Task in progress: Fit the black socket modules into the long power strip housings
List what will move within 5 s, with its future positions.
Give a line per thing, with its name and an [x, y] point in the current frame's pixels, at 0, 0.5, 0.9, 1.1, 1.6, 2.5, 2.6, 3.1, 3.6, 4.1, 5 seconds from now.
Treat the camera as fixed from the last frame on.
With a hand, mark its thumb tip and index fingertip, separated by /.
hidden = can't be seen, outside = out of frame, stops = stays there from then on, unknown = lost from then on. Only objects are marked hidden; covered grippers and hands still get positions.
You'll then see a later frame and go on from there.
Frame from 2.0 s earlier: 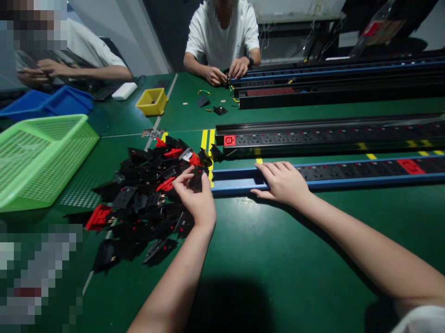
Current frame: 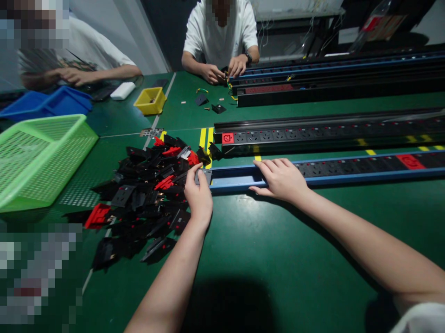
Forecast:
black socket module: [204, 176] [204, 176] [205, 176] [208, 175] [209, 177] [218, 176] [219, 176] [227, 176] [246, 172] [253, 172] [252, 174]
long blue power strip housing: [339, 171] [339, 171] [339, 171] [339, 171] [336, 170] [338, 172] [338, 172] [338, 173] [338, 173] [313, 173] [313, 173]
left hand: [200, 171]/[203, 165] [200, 171]/[203, 167] [199, 172]/[202, 165] [207, 173]/[205, 164] [215, 174]/[204, 165] [224, 174]/[212, 164] [225, 174]/[211, 164] [213, 171]/[213, 167] stops
right hand: [251, 188]/[255, 162] [251, 188]/[256, 162] [251, 188]/[256, 162] [251, 188]/[256, 162] [251, 188]/[256, 162] [249, 191]/[249, 162] [246, 194]/[246, 163] [230, 213]/[224, 182] [241, 198]/[235, 179] [247, 193]/[243, 178] [245, 176]/[244, 169]

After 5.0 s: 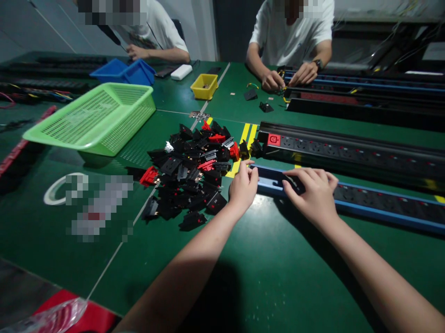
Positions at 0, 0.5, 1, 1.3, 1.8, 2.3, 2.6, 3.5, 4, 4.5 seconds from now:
black socket module: [244, 150] [244, 150] [244, 150] [244, 150] [244, 150] [244, 150] [244, 150] [244, 150] [248, 160] [241, 163]
left hand: [256, 169]/[255, 163] [255, 169]/[255, 163] [255, 169]/[255, 164] [254, 168]/[253, 162] [257, 163]/[251, 148] [257, 162]/[251, 148] [257, 163]/[254, 152] [257, 167]/[257, 157] [254, 166]/[253, 153] [250, 163]/[241, 164]
right hand: [287, 182]/[287, 175] [287, 182]/[288, 173] [294, 181]/[287, 172] [298, 181]/[288, 172] [294, 183]/[289, 170] stops

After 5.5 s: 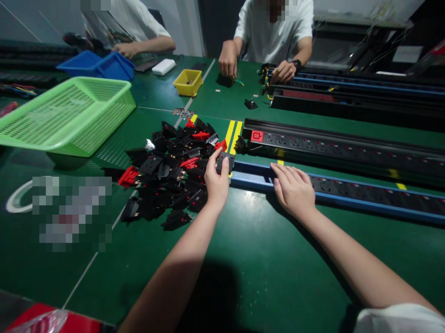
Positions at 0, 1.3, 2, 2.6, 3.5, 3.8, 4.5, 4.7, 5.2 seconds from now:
black socket module: [225, 164] [229, 168] [231, 168] [235, 169] [246, 170] [253, 171] [285, 177] [291, 178] [287, 177]
left hand: [227, 160]/[223, 149] [225, 161]/[226, 158] [223, 159]/[227, 158] [231, 162]/[230, 157] [248, 170]/[235, 157] [242, 166]/[236, 161] [236, 162]/[236, 160] stops
right hand: [275, 181]/[272, 165] [275, 181]/[272, 165] [275, 182]/[272, 165] [275, 182]/[272, 165] [273, 184]/[272, 164] [252, 206]/[253, 178] [260, 200]/[262, 176] [264, 196]/[267, 178] [263, 197]/[267, 178]

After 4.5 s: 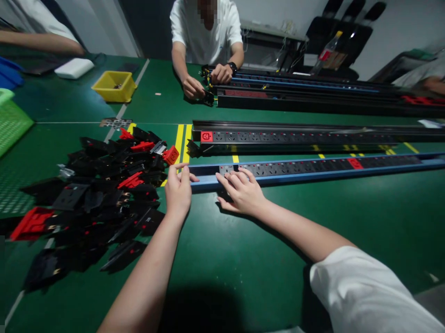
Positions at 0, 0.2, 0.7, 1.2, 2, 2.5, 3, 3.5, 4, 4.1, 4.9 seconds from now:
black socket module: [193, 149] [193, 149] [193, 149] [193, 149] [193, 149] [193, 149] [193, 149] [194, 147] [185, 146] [181, 145] [167, 167]
left hand: [188, 167]/[189, 165] [188, 167]/[188, 166] [188, 167]/[189, 166] [188, 168]/[189, 166] [187, 172]/[190, 166] [185, 164]/[185, 159] [196, 152]/[184, 145] [200, 153]/[188, 148] [188, 152]/[180, 142] [184, 152]/[177, 142] [179, 172]/[166, 165]
right hand: [220, 199]/[218, 175] [224, 194]/[223, 175] [223, 194]/[223, 176] [221, 198]/[222, 177] [226, 193]/[221, 172] [226, 192]/[221, 171] unknown

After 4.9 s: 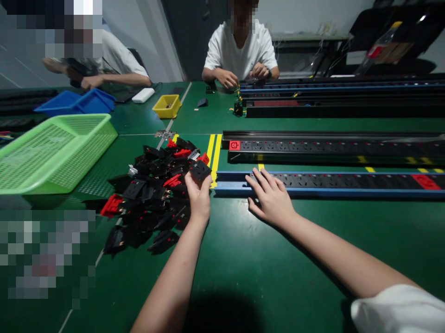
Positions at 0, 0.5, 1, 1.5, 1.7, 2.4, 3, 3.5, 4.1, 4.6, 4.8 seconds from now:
black socket module: [200, 171] [205, 176] [209, 179] [209, 180] [209, 180] [210, 179] [210, 178] [210, 178] [214, 179] stops
left hand: [210, 177]/[199, 169] [197, 173]/[204, 173] [200, 174]/[207, 176] [203, 174]/[207, 169] [203, 174]/[208, 170] [207, 172]/[209, 170] [206, 172]/[210, 170] [206, 173]/[210, 171] [214, 174]/[213, 169] [220, 176]/[213, 169] [219, 176]/[213, 169]

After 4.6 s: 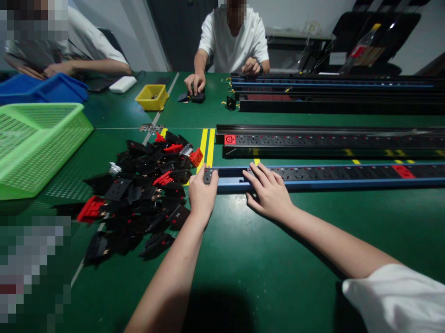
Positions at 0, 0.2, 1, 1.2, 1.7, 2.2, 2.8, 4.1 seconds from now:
black socket module: [210, 176] [210, 176] [218, 176] [220, 175] [238, 175] [242, 175] [243, 176] [257, 175]
left hand: [216, 171]/[208, 165] [215, 171]/[208, 165] [220, 172]/[214, 164] [223, 173]/[214, 165] [233, 178]/[229, 169] [243, 184]/[236, 170] [236, 179]/[237, 170] [221, 170]/[219, 165]

